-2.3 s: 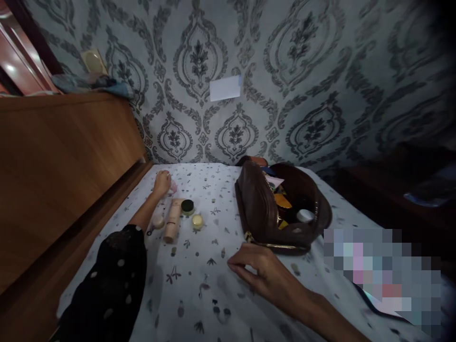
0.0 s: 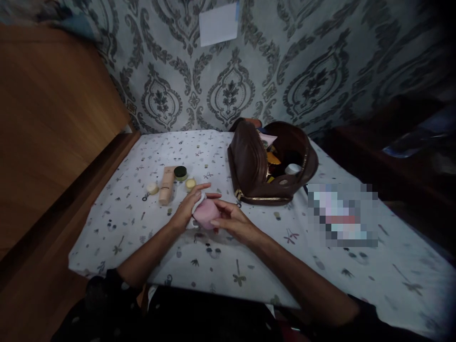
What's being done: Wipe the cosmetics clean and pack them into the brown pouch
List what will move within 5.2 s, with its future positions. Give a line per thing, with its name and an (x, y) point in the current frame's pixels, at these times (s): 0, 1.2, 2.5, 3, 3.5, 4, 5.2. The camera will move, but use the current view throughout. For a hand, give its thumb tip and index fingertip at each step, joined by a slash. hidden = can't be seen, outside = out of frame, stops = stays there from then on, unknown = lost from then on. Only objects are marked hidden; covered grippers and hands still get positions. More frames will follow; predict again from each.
pink cosmetic jar: (207, 214) (212, 204) (213, 202) (212, 212) (217, 202) (222, 192) (298, 123)
white wipe: (197, 203) (197, 193) (197, 191) (197, 195) (203, 217) (209, 203) (271, 130)
left hand: (202, 190)/(210, 188) (203, 193)/(206, 180) (199, 191)/(203, 185) (197, 193)/(202, 196) (201, 193)/(208, 209) (213, 205)/(209, 210) (276, 136)/(271, 134)
right hand: (210, 223)/(202, 204) (219, 205)/(213, 199) (221, 203)/(215, 195) (218, 213)/(208, 202) (222, 214)/(225, 195) (219, 204)/(231, 189) (300, 128)/(311, 111)

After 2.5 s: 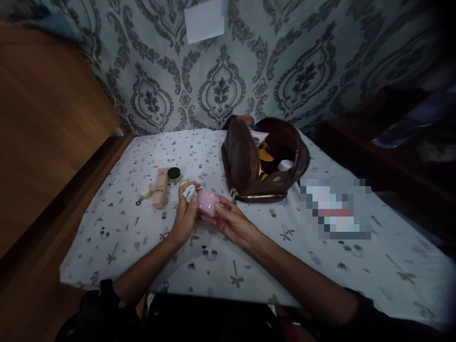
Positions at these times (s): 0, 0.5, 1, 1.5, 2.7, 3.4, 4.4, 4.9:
pink cosmetic jar: (207, 203) (206, 214) (211, 203) (216, 193) (287, 119) (262, 136) (260, 140) (262, 141)
white wipe: (190, 193) (190, 198) (198, 220) (203, 205) (262, 127) (259, 125) (241, 108) (167, 165)
left hand: (191, 193)/(196, 186) (189, 196)/(195, 198) (194, 195)/(202, 210) (207, 207)/(204, 212) (268, 132)/(263, 130) (260, 132)/(264, 128) (256, 111)/(247, 112) (181, 162)/(177, 161)
right hand: (214, 204)/(208, 196) (211, 215)/(201, 203) (214, 216)/(218, 195) (212, 205)/(225, 189) (290, 124)/(300, 106) (271, 140)/(271, 131) (268, 138)/(267, 137) (271, 159)/(271, 152)

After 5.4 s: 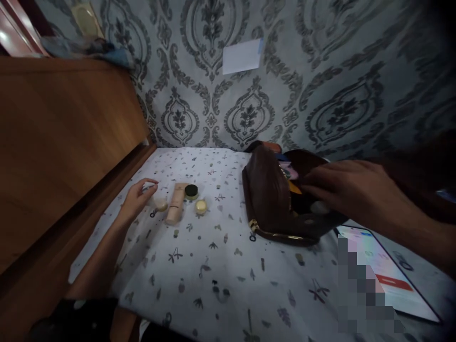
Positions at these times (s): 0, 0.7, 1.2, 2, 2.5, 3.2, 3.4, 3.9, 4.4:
green jar with dark lid: (191, 193) (193, 191) (220, 222) (218, 243) (221, 233) (216, 243) (216, 240) (210, 248) (217, 239)
white wipe: (147, 187) (184, 206) (217, 223) (214, 238) (211, 235) (205, 243) (206, 239) (201, 250) (206, 243)
left hand: (159, 184)/(160, 184) (198, 194)/(201, 188) (223, 226)/(227, 207) (222, 227)/(228, 220) (216, 222)/(224, 219) (217, 223)/(215, 235) (217, 223)/(214, 233) (215, 227)/(213, 225) (213, 215)/(221, 228)

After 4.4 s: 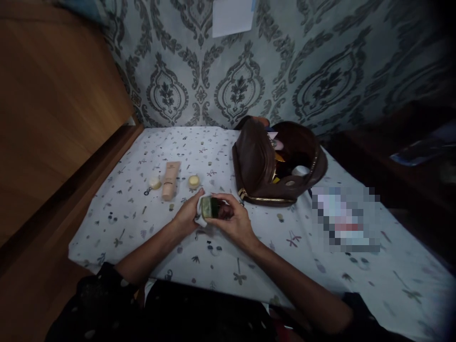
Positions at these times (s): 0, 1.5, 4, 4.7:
green jar with dark lid: (210, 207) (298, 162) (292, 169) (285, 175)
white wipe: (200, 211) (238, 211) hidden (241, 211)
left hand: (206, 186)/(213, 197) (246, 212)/(245, 218) unknown
right hand: (204, 218)/(212, 198) (304, 169)/(295, 153) (307, 168)/(302, 159) (285, 183)/(291, 170)

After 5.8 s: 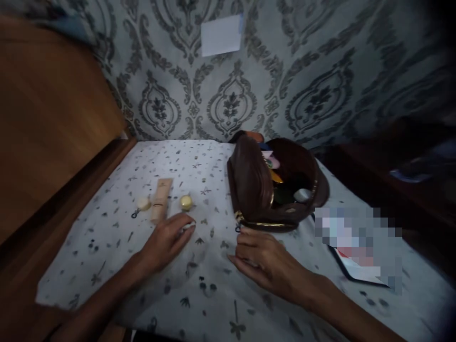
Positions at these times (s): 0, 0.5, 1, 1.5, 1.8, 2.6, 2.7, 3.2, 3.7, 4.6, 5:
small cream jar with yellow lid: (144, 203) (144, 203) (165, 214) (187, 226) (202, 234) (197, 238) (197, 238) (199, 233) (199, 237) (305, 218) (318, 227)
white wipe: (187, 226) (130, 200) (143, 205) (207, 227) (203, 231) (192, 227) (192, 227) (196, 229) (202, 231) hidden hidden
left hand: (192, 224)/(195, 226) (138, 195)/(141, 191) (157, 207)/(154, 199) (212, 225)/(207, 232) (209, 222)/(202, 233) (203, 218)/(201, 216) (204, 218)/(201, 216) (207, 224)/(205, 225) (208, 221)/(209, 218) (275, 198)/(282, 189) (266, 197)/(281, 189)
right hand: (231, 251)/(243, 267) (192, 242)/(190, 247) (200, 241)/(190, 237) (221, 230)/(203, 238) (216, 234)/(203, 237) (205, 252)/(197, 242) (206, 250)/(198, 242) (206, 250)/(205, 225) (205, 258)/(205, 217) (322, 224)/(331, 194) (319, 227)/(327, 197)

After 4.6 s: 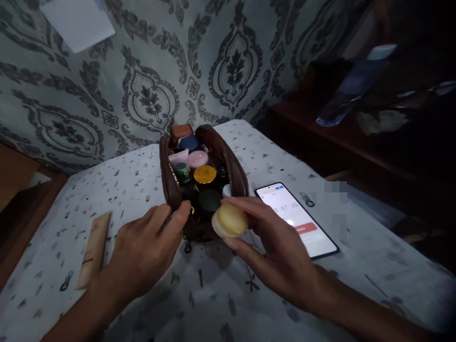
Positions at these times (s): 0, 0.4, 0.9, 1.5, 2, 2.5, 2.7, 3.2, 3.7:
small cream jar with yellow lid: (230, 220) (233, 223) (225, 214) (195, 193) (189, 197) (188, 199) (190, 199) (191, 202) (198, 139)
white wipe: hidden hidden hidden hidden hidden (160, 219) (162, 221) (166, 232) hidden
left hand: (177, 223)/(189, 204) (173, 222)/(190, 202) (172, 220)/(188, 202) (174, 220)/(186, 204) (172, 224)/(187, 210) (166, 221)/(166, 204) (167, 225)/(166, 205) (168, 233)/(166, 210) (170, 248)/(174, 231)
right hand: (229, 237)/(225, 200) (233, 238)/(227, 201) (222, 228)/(214, 195) (196, 202)/(194, 200) (195, 209)/(183, 200) (199, 209)/(177, 184) (198, 211)/(180, 192) (197, 214)/(191, 197) (200, 139)/(198, 134)

